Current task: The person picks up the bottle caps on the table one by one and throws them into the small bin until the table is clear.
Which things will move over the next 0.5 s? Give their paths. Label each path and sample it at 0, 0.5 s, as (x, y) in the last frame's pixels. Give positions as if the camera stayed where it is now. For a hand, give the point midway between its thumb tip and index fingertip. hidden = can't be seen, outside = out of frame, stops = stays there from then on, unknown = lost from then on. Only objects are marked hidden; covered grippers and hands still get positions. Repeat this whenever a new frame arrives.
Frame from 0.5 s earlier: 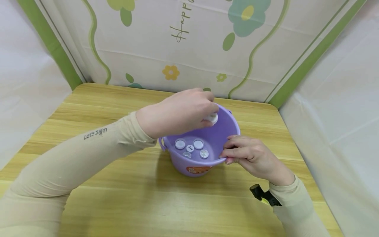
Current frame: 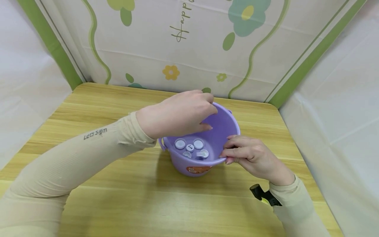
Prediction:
left hand: (212, 124) (200, 115)

